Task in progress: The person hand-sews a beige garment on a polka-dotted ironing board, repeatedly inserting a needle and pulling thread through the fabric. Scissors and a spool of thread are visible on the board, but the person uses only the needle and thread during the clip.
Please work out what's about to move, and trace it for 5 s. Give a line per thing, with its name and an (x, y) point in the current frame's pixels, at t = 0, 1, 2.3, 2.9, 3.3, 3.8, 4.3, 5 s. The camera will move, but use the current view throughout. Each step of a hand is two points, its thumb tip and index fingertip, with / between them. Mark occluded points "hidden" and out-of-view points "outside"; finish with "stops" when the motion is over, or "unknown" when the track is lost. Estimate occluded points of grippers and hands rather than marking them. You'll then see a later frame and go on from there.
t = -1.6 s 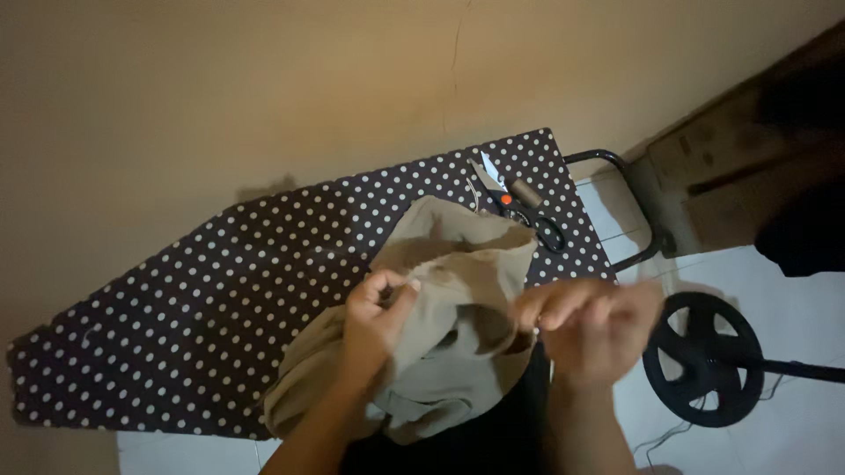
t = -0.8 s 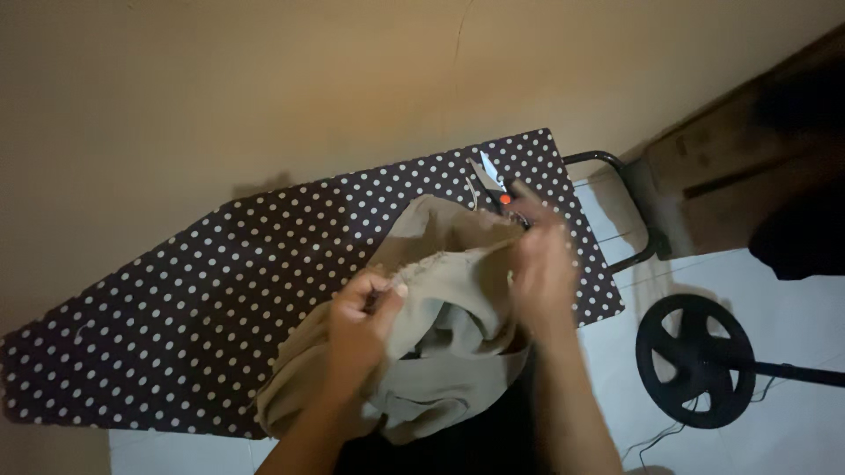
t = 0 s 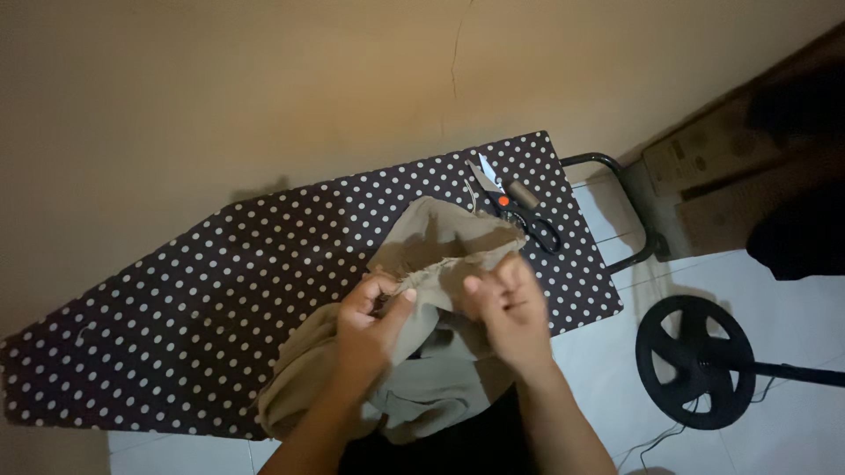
left hand: (410, 293)/(404, 304) (406, 295)/(400, 302) (419, 320)/(414, 305) (437, 323)/(437, 309) (462, 317)/(462, 301) (420, 303)/(424, 277) (436, 315)/(441, 320) (447, 338)/(446, 328)
right hand: (472, 283)/(505, 289) (430, 289)/(438, 281) (459, 270)/(497, 276) (468, 276)/(512, 284) (496, 273)/(539, 283) (490, 272)/(525, 277) (522, 275)/(506, 270) (479, 336)/(473, 324)

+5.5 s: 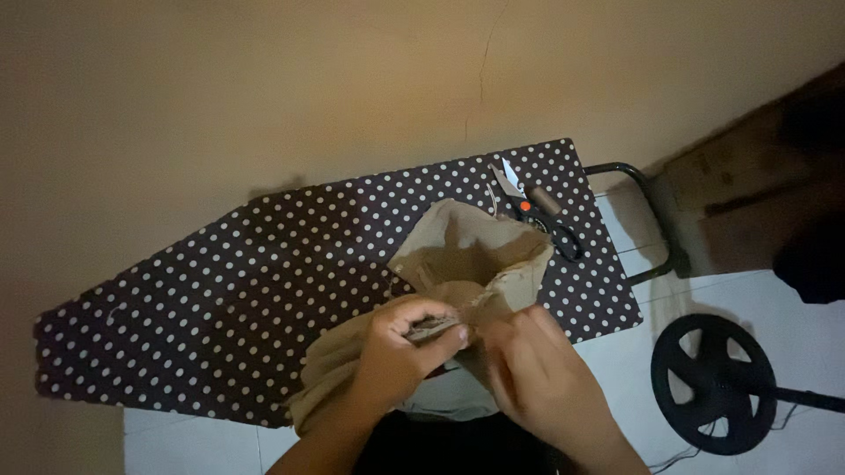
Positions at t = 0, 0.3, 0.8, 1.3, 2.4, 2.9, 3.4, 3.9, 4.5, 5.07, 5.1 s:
sewing needle with thread: (475, 331) (476, 335) (472, 335) (487, 326) (491, 317) (489, 311) (498, 318) (491, 330) (465, 310) (500, 330) (509, 341)
left hand: (464, 331)/(457, 321) (466, 333)/(460, 321) (461, 335)/(459, 326) (472, 338)/(474, 334) (472, 324)/(470, 317) (476, 319)/(474, 317) (467, 341)/(469, 336) (463, 346)/(464, 345) (447, 319)/(448, 319) (396, 258)/(400, 262) (393, 255)/(398, 259)
right hand: (494, 357)/(494, 337) (497, 348)/(516, 337) (486, 341)/(491, 331) (515, 313)/(529, 303) (506, 321)/(524, 321) (510, 312)/(525, 310) (522, 302)/(536, 299) (509, 313)/(526, 316) (471, 330)/(471, 313) (560, 341)/(556, 341) (571, 327)/(566, 327)

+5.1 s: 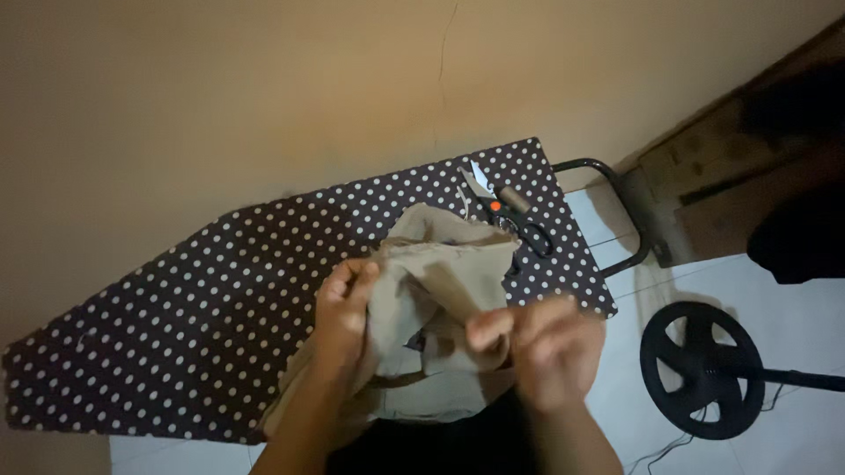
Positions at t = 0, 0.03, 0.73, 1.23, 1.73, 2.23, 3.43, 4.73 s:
sewing needle with thread: (471, 332) (481, 342) hidden hidden hidden (617, 274) hidden hidden
left hand: (374, 268)/(379, 271) (372, 266)/(377, 269) (365, 264)/(368, 271) (390, 292)/(387, 294) (386, 284)/(383, 292) (360, 268)/(363, 277) (412, 327)/(413, 325) (427, 333)/(423, 322)
right hand: (530, 340)/(526, 339) (539, 325)/(535, 326) (717, 275)/(697, 252) (440, 288)/(455, 289) (496, 292)/(518, 308) (638, 246)/(664, 288) (503, 250)/(520, 257) (502, 273)/(550, 265)

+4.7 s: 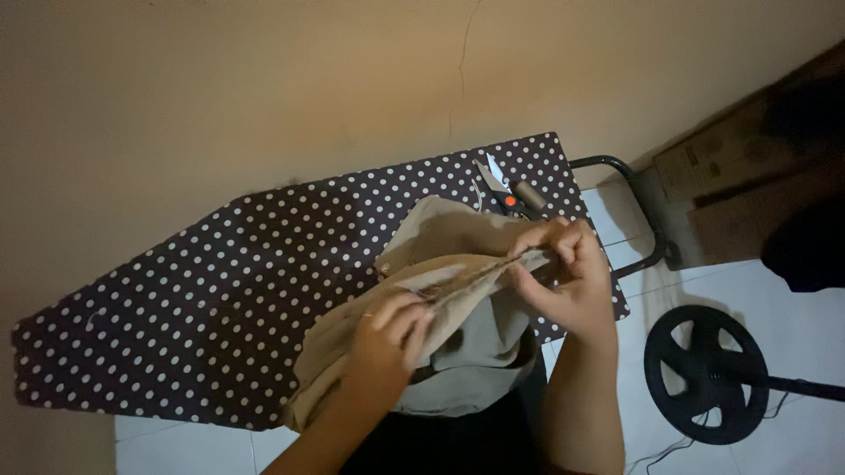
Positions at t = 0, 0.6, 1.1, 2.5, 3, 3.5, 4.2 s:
left hand: (429, 321)/(426, 310) (463, 284)/(469, 269) (450, 281)/(457, 273) (455, 298)/(457, 287) (458, 301)/(466, 298) (464, 303)/(465, 303) (463, 288)/(461, 285)
right hand: (509, 263)/(558, 256) (518, 257)/(567, 252) (497, 306)/(478, 278) (481, 298)/(481, 292) (486, 304)/(485, 302) (499, 288)/(510, 261) (507, 280)/(518, 275)

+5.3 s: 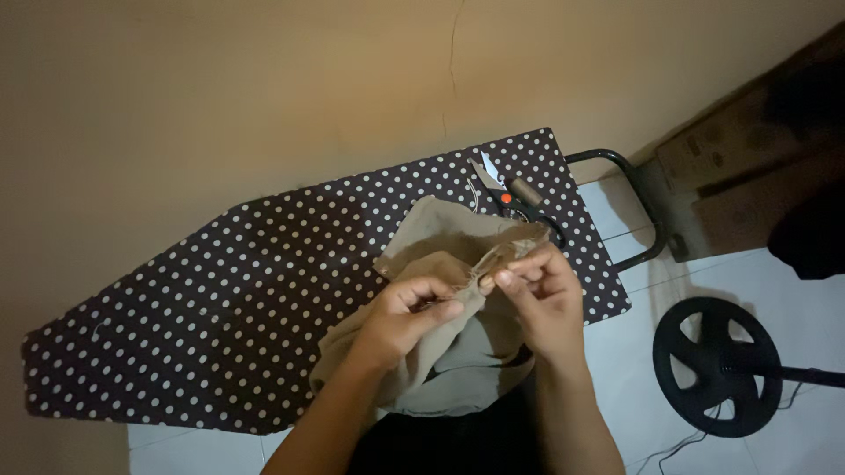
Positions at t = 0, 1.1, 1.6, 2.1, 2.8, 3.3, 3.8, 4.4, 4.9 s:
sewing needle with thread: (479, 286) (446, 284) (465, 342) hidden hidden hidden hidden hidden hidden
left hand: (456, 307)/(457, 304) (445, 292)/(450, 293) (390, 250)/(392, 250) (382, 239)/(388, 242) (388, 243)/(391, 248) (409, 281)/(407, 279) (381, 251)/(375, 269) (408, 271)/(404, 274) (411, 263)/(410, 264)
right hand: (504, 276)/(514, 271) (465, 310)/(458, 289) (509, 351)/(498, 359) (485, 320)/(499, 328) (640, 253)/(635, 229) (456, 278)/(450, 250) (494, 283)/(509, 285) (432, 281)/(426, 262) (496, 276)/(487, 275)

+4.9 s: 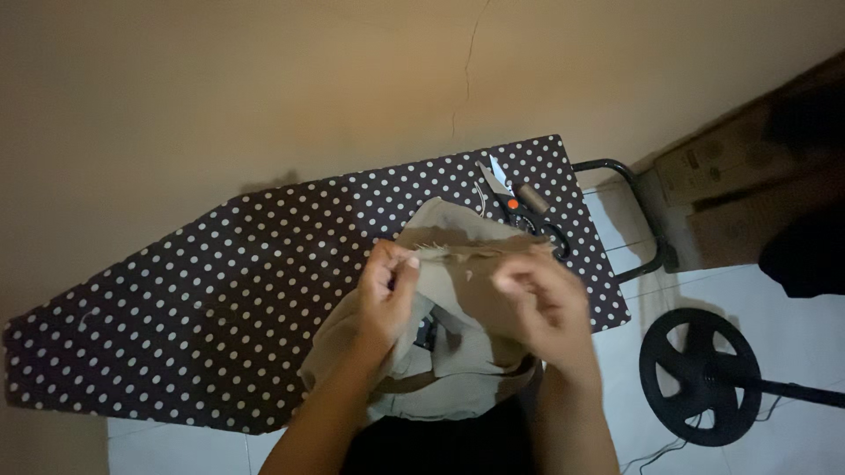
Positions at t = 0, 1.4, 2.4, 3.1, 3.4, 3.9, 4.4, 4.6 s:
beige garment: (429, 310) (446, 306) (427, 299) (431, 300) (427, 300) (419, 302) stops
left hand: (415, 262)/(414, 263) (443, 348)/(438, 315) (470, 307)/(461, 262) (468, 261)/(462, 251) (452, 291)/(454, 285) stops
right hand: (505, 278)/(497, 277) (580, 205)/(566, 208) (562, 229)/(557, 239) (559, 235)/(553, 243) (544, 244)/(540, 255) (551, 273)/(516, 250) (496, 292)/(490, 278) (488, 290)/(486, 280)

